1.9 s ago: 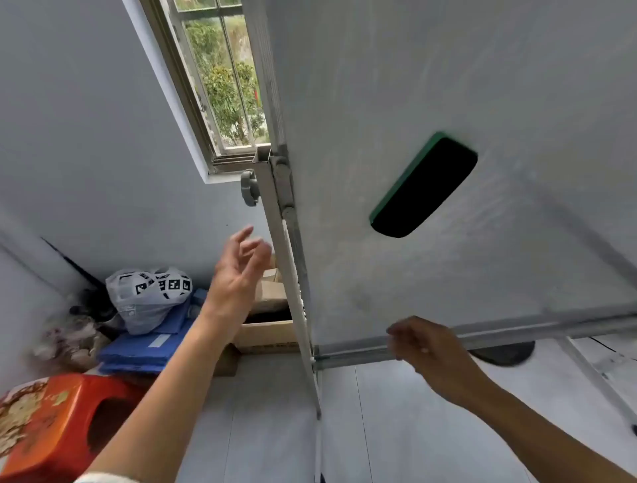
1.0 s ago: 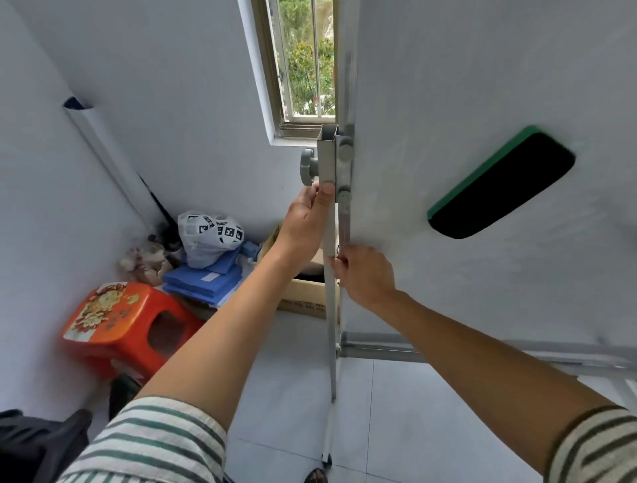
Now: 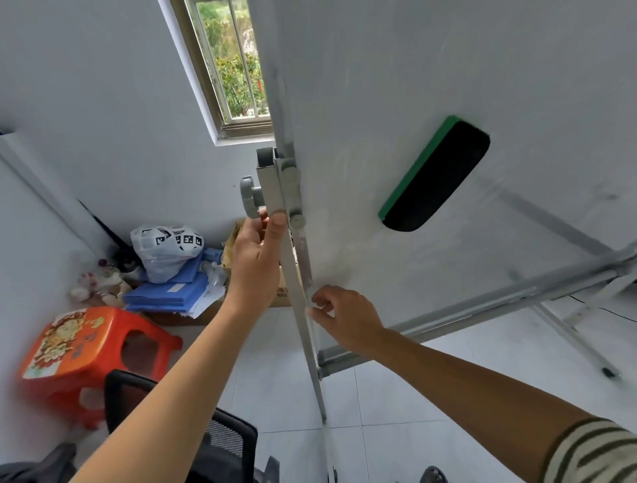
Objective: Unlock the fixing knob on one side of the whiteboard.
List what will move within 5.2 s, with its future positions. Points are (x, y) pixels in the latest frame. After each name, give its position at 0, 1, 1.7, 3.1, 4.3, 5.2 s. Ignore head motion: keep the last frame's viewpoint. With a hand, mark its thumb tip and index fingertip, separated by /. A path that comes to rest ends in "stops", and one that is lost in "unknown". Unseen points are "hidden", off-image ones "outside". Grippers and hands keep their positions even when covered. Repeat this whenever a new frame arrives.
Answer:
whiteboard on wheeled stand: (458, 149) (574, 147) (574, 147) (592, 107) outside outside
left hand: (282, 211)/(286, 223) (583, 288)/(589, 287) outside outside outside unknown
right hand: (310, 305)/(314, 302) outside outside outside outside outside

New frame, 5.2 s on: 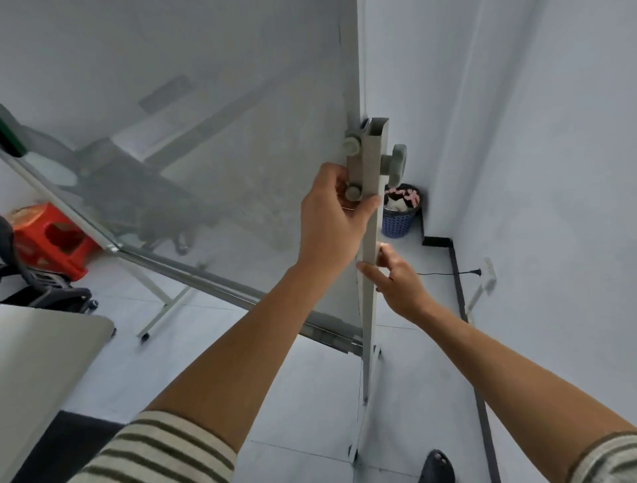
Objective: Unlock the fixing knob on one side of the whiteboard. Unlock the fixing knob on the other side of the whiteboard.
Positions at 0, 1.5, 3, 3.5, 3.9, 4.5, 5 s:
whiteboard on wheeled stand: (199, 139) hidden hidden (516, 332) stops

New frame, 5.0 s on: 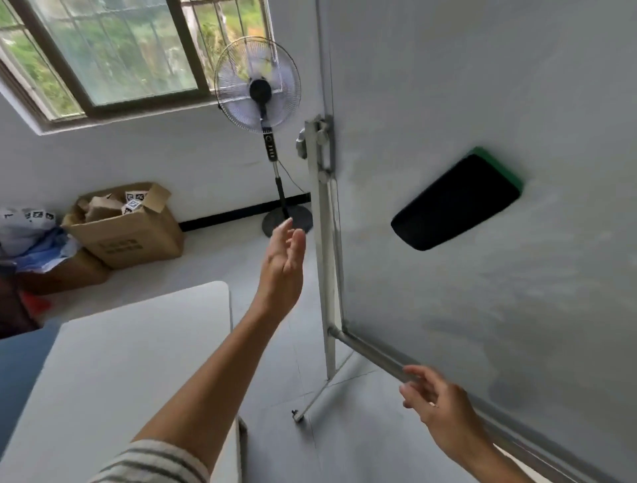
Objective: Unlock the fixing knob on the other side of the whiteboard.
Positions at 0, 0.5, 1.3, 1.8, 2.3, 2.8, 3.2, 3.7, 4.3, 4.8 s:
whiteboard on wheeled stand: (498, 239) (484, 153) (568, 151) (620, 139) outside outside outside outside outside hidden
left hand: (299, 231)/(294, 220) (339, 156)/(348, 174) (438, 92)/(433, 113) (480, 79)/(473, 87) (441, 170)/(440, 174) (466, 232)/(465, 235) (563, 336)/(562, 342) outside unknown
right hand: (399, 392)/(399, 378) (384, 303)/(386, 293) (414, 216)/(419, 214) (458, 214)/(461, 213) (442, 217)/(448, 219) (402, 308)/(408, 310) (455, 470)/(464, 477) outside unknown

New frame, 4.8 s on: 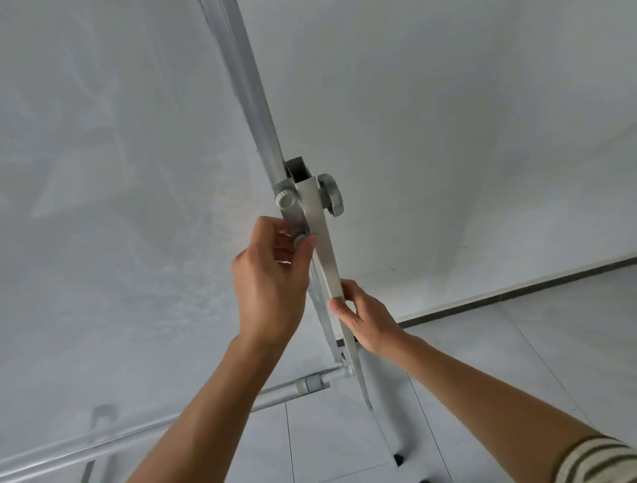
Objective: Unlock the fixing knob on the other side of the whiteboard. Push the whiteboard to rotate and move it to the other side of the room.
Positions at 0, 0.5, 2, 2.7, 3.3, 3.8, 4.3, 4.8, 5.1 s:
whiteboard on wheeled stand: (129, 219) (91, 310) outside outside outside outside outside outside outside
left hand: (309, 233)/(299, 235) (317, 372)/(298, 366) unknown
right hand: (330, 297)/(329, 285) (343, 402)/(347, 377) outside outside outside outside outside outside outside

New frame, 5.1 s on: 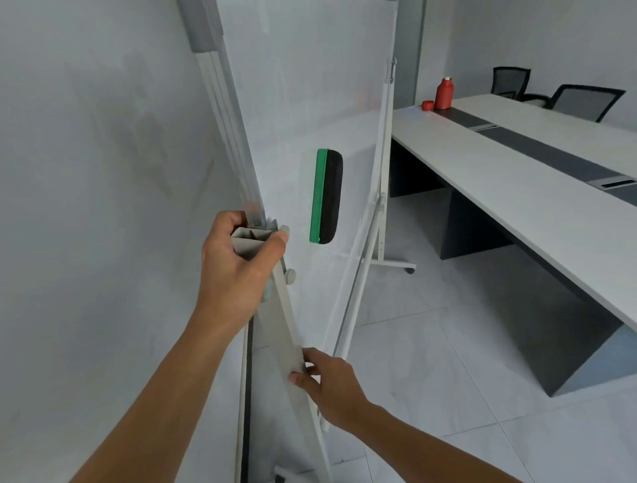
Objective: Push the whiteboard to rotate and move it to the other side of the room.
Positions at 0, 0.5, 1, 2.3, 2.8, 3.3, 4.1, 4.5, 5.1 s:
whiteboard on wheeled stand: (318, 159) (342, 152) (379, 177) (405, 137) (383, 112) (380, 94) (350, 83) (335, 76) (323, 70)
left hand: (285, 226)/(267, 221) (319, 210)/(301, 199) (426, 264)/(399, 246) (473, 130)/(448, 126) (438, 94)/(423, 92) (412, 91)/(400, 74) (362, 76)/(355, 62) (335, 72)/(329, 60) (312, 66)/(309, 56)
right hand: (289, 371)/(290, 349) (308, 339)/(309, 325) (379, 400)/(374, 386) (427, 250)/(428, 243) (415, 189)/(414, 188) (395, 151)/(398, 153) (353, 117)/(357, 121) (328, 109)/(332, 112) (308, 99)/(313, 104)

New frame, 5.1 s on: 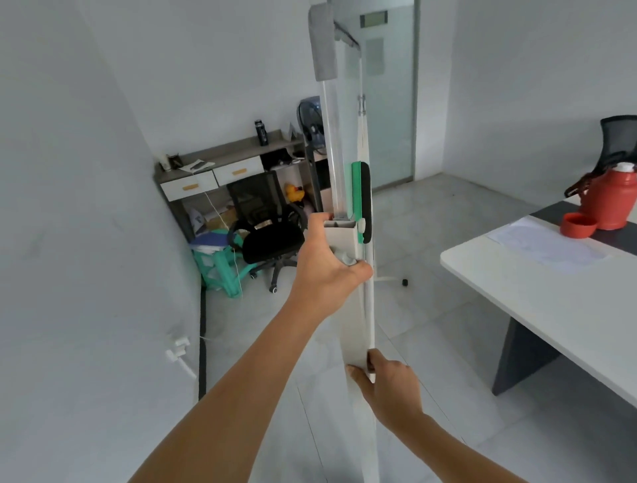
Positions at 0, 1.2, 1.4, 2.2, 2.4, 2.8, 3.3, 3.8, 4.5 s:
whiteboard on wheeled stand: (345, 194) (302, 126) (307, 120) (339, 103) (349, 97) (365, 91) (376, 87) (381, 86) (385, 83)
left hand: (371, 265)/(344, 217) (294, 149)/(292, 132) (300, 141)/(297, 125) (329, 117)/(329, 107) (338, 112)/(339, 102) (355, 104)/(356, 95) (365, 97)/(367, 89) (368, 96)/(370, 87) (367, 95)/(365, 92)
right hand: (348, 364)/(367, 369) (295, 203)/(303, 209) (299, 189)/(306, 195) (327, 157)/(332, 162) (337, 150)/(341, 154) (352, 138)/(354, 142) (362, 130)/(364, 133) (366, 128)/(369, 133) (376, 140)/(378, 143)

